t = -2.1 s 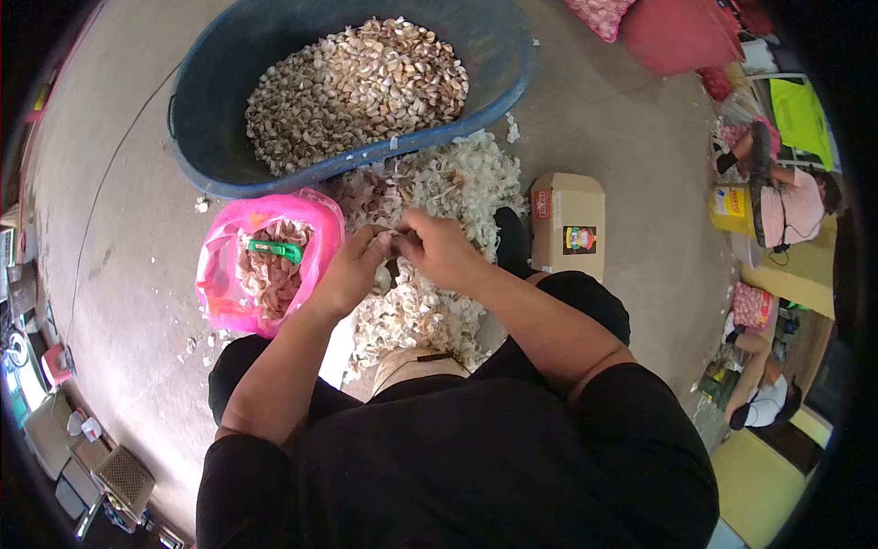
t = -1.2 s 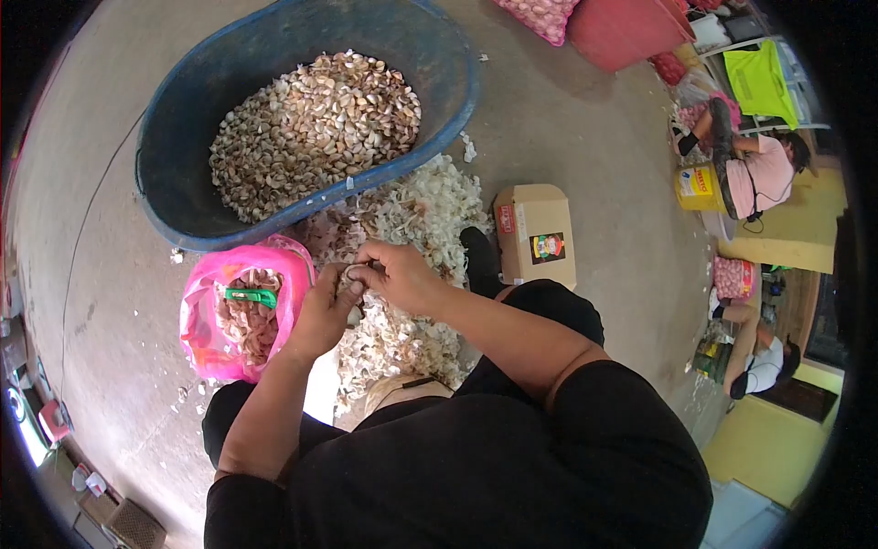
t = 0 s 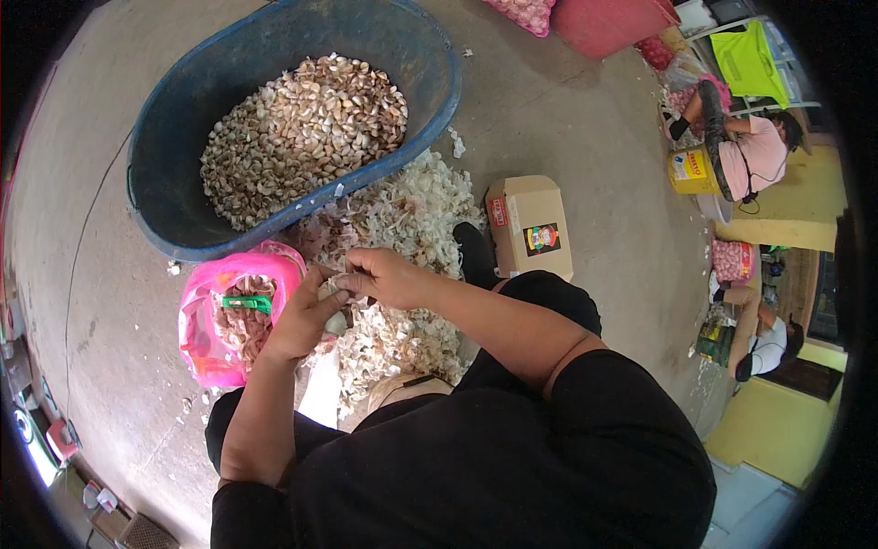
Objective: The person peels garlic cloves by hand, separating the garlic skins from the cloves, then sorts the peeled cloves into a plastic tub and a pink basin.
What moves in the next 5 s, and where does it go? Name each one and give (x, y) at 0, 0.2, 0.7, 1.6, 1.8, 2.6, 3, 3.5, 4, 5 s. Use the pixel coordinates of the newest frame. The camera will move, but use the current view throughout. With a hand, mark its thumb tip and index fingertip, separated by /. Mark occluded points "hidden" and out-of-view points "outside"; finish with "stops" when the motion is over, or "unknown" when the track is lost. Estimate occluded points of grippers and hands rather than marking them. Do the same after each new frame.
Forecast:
garlic bulb: (331, 285) (331, 278) (331, 288) (309, 261) (291, 252) (331, 264) (328, 269) (332, 266) (335, 264) (328, 258)
garlic bulb: (335, 323) (328, 315) (334, 322) (315, 301) (301, 286) (319, 297) (328, 303) stops
left hand: (347, 293)/(344, 276) (335, 281)/(334, 264) (345, 293)/(343, 282) (306, 262)/(315, 248) (288, 255)/(296, 245) (329, 266)/(328, 254) (317, 262)/(329, 264) (331, 276)/(330, 259) (336, 276)/(336, 257) (323, 267)/(328, 258)
right hand: (343, 280)/(352, 280) (344, 263)/(348, 269) (339, 285)/(344, 286) (351, 259)/(338, 253) (361, 260)/(342, 254) (339, 280)/(352, 273) (333, 282)/(349, 288) (347, 259)/(347, 248) (348, 250)/(344, 247) (337, 269)/(346, 266)

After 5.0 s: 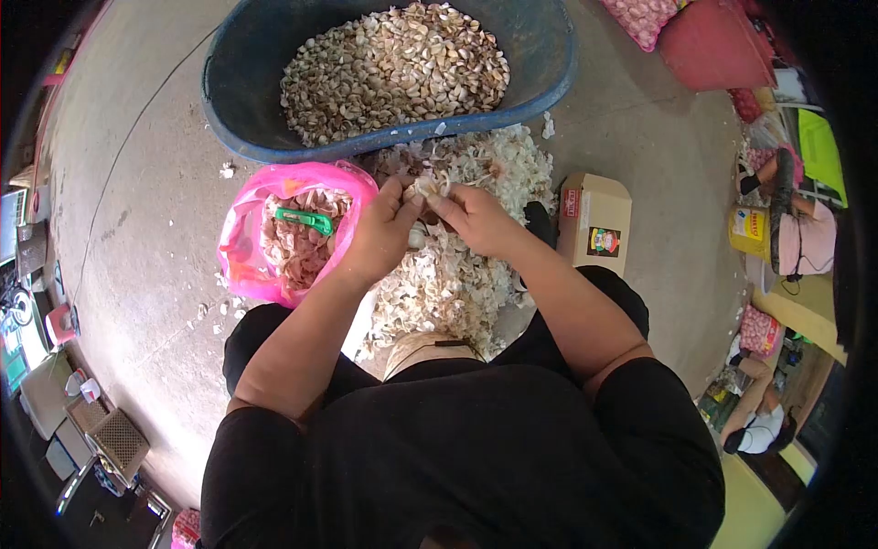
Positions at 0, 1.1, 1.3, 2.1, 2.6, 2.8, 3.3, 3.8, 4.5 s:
garlic bulb: (424, 189) (435, 192) (432, 200) (440, 195) (444, 196) (440, 195) (423, 198) (429, 192) (436, 221)
garlic bulb: (416, 237) hidden hidden (413, 243) (424, 240) (420, 242) (415, 233) (411, 232) (401, 259)
left hand: (419, 196)/(423, 189) (426, 184)/(440, 203) (413, 178)/(436, 200) (431, 209)/(433, 186) (437, 205)/(444, 194) (434, 203)/(439, 196) (421, 190)/(422, 189) (413, 184)/(429, 185) (435, 221)/(437, 225)
right hand: (431, 203)/(436, 203) (441, 192)/(448, 207) (443, 193)/(445, 209) (436, 197)/(447, 189) (441, 199)/(455, 196) (442, 201)/(456, 202) (429, 204)/(438, 198) (447, 192)/(443, 205) (424, 244)/(431, 235)

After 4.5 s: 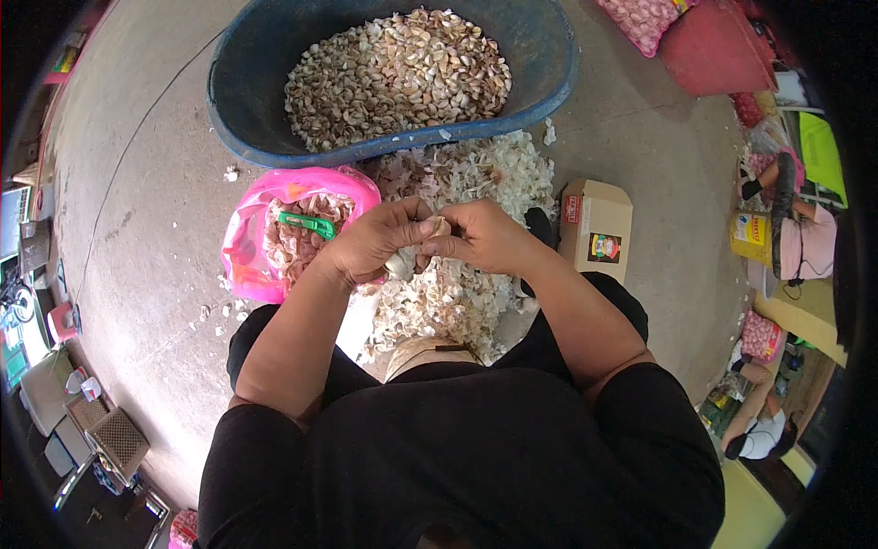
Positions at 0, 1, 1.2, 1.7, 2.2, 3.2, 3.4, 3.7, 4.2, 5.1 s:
garlic bulb: (435, 226) (450, 242) (451, 244) (451, 234) (452, 242) (405, 191) (417, 210) (419, 215) hidden hidden
garlic bulb: (401, 264) (414, 280) (412, 279) (423, 270) (416, 274) (401, 237) (400, 249) (407, 246) (408, 232) (411, 209)
left hand: (434, 227)/(436, 230) (450, 238)/(451, 251) (450, 246)/(452, 260) (445, 222)/(447, 240) (441, 229)/(441, 249) (404, 188)/(413, 192) (413, 197)/(418, 207) (414, 199)/(419, 207) (433, 247)/(423, 227) (399, 196)/(396, 203)
right hand: (423, 249)/(430, 241) (438, 268)/(461, 253) (438, 273)/(460, 255) (438, 255)/(463, 245) (432, 261)/(456, 250) (443, 162)/(434, 155) (412, 231)/(434, 220) (429, 234)/(440, 233) (434, 201)/(416, 221) (406, 221)/(411, 198)

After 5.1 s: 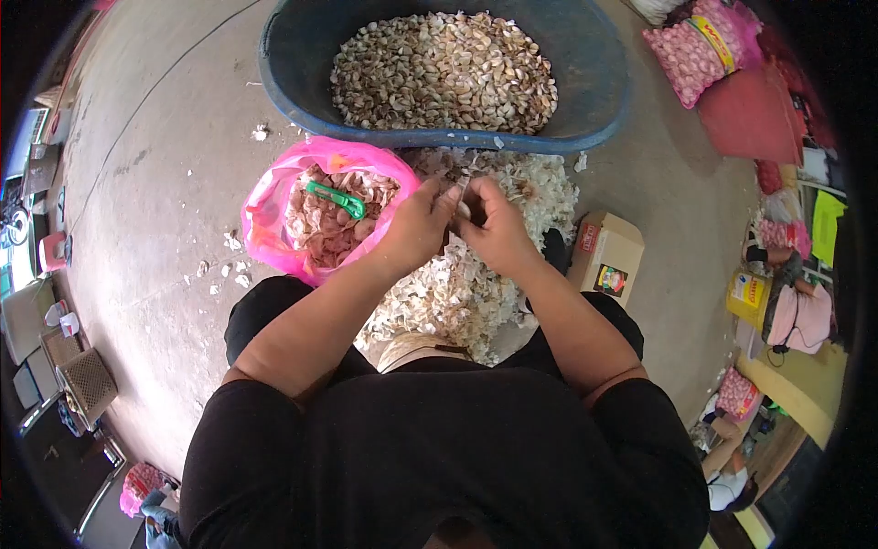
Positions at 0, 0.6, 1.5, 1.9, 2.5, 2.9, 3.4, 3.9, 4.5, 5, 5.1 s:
garlic bulb: (462, 207) (465, 215) (451, 260) (414, 233) (445, 248) (469, 235) (470, 199) (479, 213) (463, 220) (469, 207) (468, 207)
left hand: (456, 193)/(448, 199) (453, 180)/(467, 197) (453, 223)/(458, 224) (417, 238)/(416, 222) (449, 273)/(442, 243) (477, 256)/(467, 233) (457, 201)/(461, 187) (477, 237)/(469, 214) (460, 208)/(457, 206) (469, 188)/(460, 195) (467, 185)/(466, 199)
right hand: (454, 218)/(465, 197) (480, 225)/(485, 218) (465, 249)/(458, 259) (472, 210)/(459, 206) (445, 243)/(457, 242) (478, 218)/(483, 228) (470, 193)/(471, 198) (469, 231)/(478, 207) (470, 220)/(476, 222) (472, 206)/(475, 216) (477, 208)/(478, 218)

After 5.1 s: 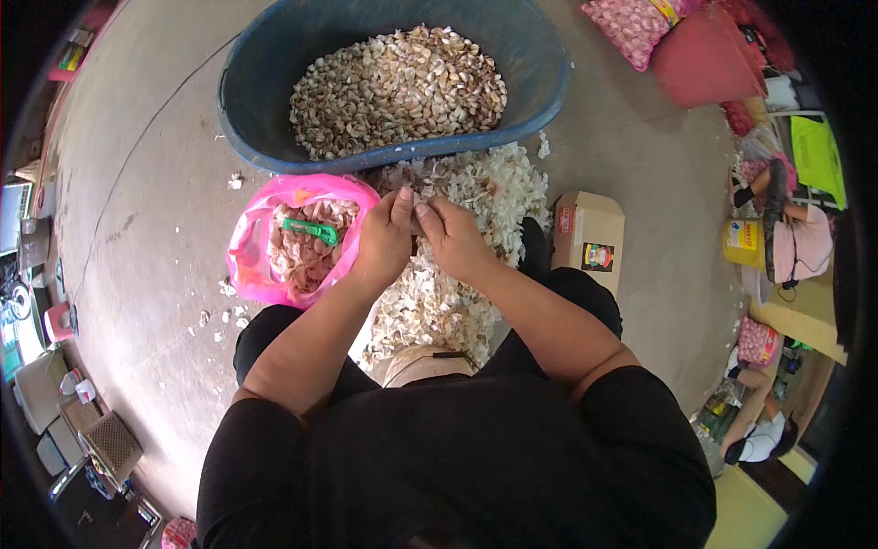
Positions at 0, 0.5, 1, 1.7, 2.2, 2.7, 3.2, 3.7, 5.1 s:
garlic bulb: (414, 210) (421, 204) (420, 218) (418, 212) (415, 221) (406, 205) (414, 205) (423, 205) (424, 189)
left hand: (408, 190)/(414, 203) (412, 193)/(420, 207) (427, 238)/(419, 215) (414, 222)/(409, 204) (405, 198)/(414, 209) (389, 185)/(397, 194) (391, 189)/(391, 189) (415, 196)/(414, 202) (414, 195)/(418, 186)
right hand: (420, 209)/(426, 219) (420, 213)/(431, 216) (420, 220)/(425, 209) (445, 184)/(436, 194) (415, 218)/(417, 232) (438, 190)/(430, 200) (467, 153)/(444, 147) (426, 197)/(425, 211) (425, 203)/(432, 192)

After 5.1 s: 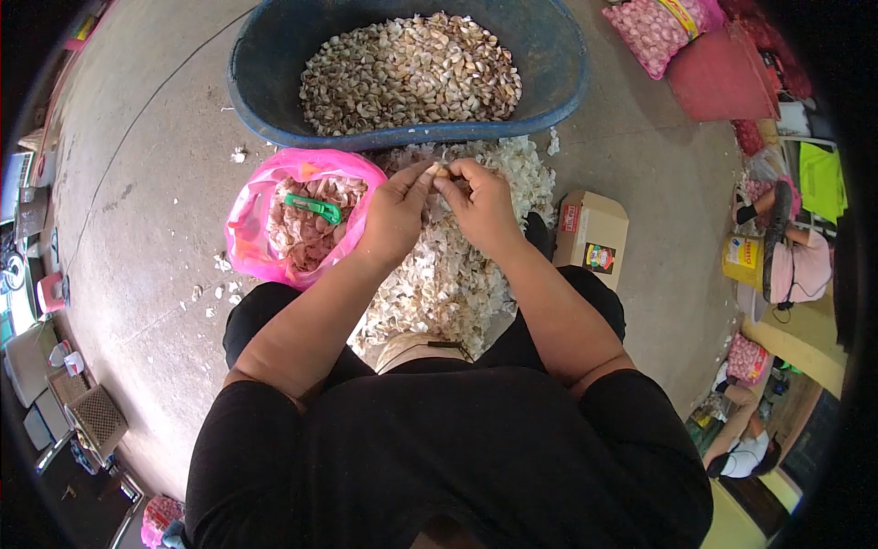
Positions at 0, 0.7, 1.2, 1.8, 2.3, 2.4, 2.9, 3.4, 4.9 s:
garlic bulb: (439, 172) (435, 186) (414, 205) (422, 207) (429, 209) (441, 208) (441, 165) hidden hidden
left hand: (429, 176)/(433, 168) (436, 180)/(434, 184) (414, 162)/(424, 172) (430, 200)/(435, 202) (419, 190)/(430, 175) (434, 209)/(444, 192) (399, 234)/(400, 222) (393, 256)/(389, 248) (345, 244)/(347, 233)
right hand: (439, 186)/(447, 176) (446, 205)/(450, 199) (446, 202)/(459, 191) (435, 209)/(423, 180) (452, 171)/(427, 190) (453, 175)/(426, 190) (484, 133)/(431, 140) (358, 82)/(340, 27) (330, 207)/(327, 214)

